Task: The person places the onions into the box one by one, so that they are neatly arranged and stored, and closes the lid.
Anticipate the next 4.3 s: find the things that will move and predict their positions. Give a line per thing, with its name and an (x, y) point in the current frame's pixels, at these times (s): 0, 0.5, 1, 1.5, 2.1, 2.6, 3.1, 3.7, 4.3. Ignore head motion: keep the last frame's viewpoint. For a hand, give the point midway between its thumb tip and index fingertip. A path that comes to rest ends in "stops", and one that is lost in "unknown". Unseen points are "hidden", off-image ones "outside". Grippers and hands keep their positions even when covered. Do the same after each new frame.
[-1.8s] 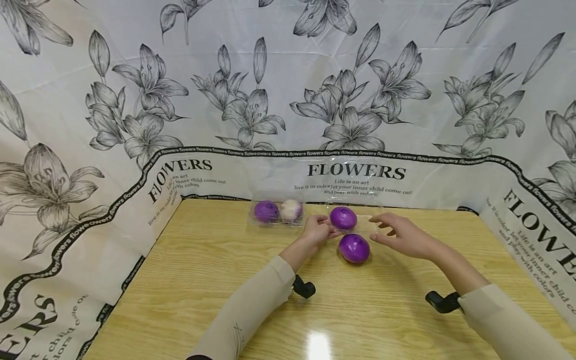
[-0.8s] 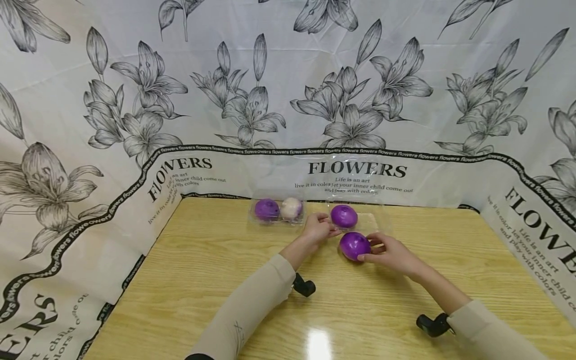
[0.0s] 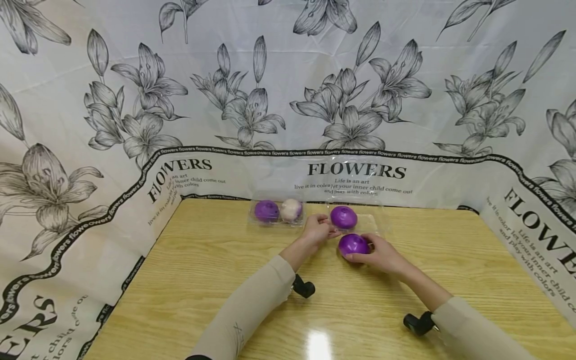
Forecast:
purple onion: (354, 247) (356, 249) (362, 245) (371, 233) (377, 219) (373, 215) (370, 213) stops
right hand: (361, 246) (364, 247) (369, 244) (378, 232) (385, 218) (379, 214) (377, 214) (375, 218) (373, 217)

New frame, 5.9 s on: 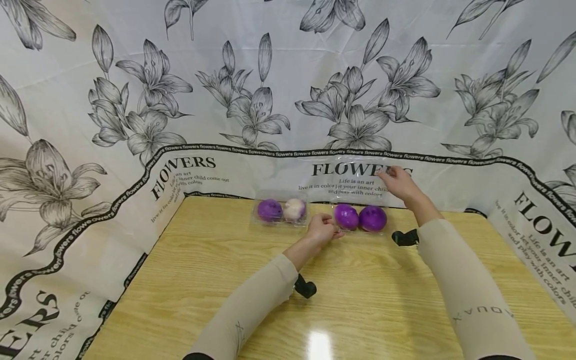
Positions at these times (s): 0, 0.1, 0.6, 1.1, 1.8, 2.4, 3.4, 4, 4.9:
right hand: (394, 167) (396, 166) (403, 167) (405, 178) (403, 190) (404, 205) (400, 217) (402, 219) (401, 225)

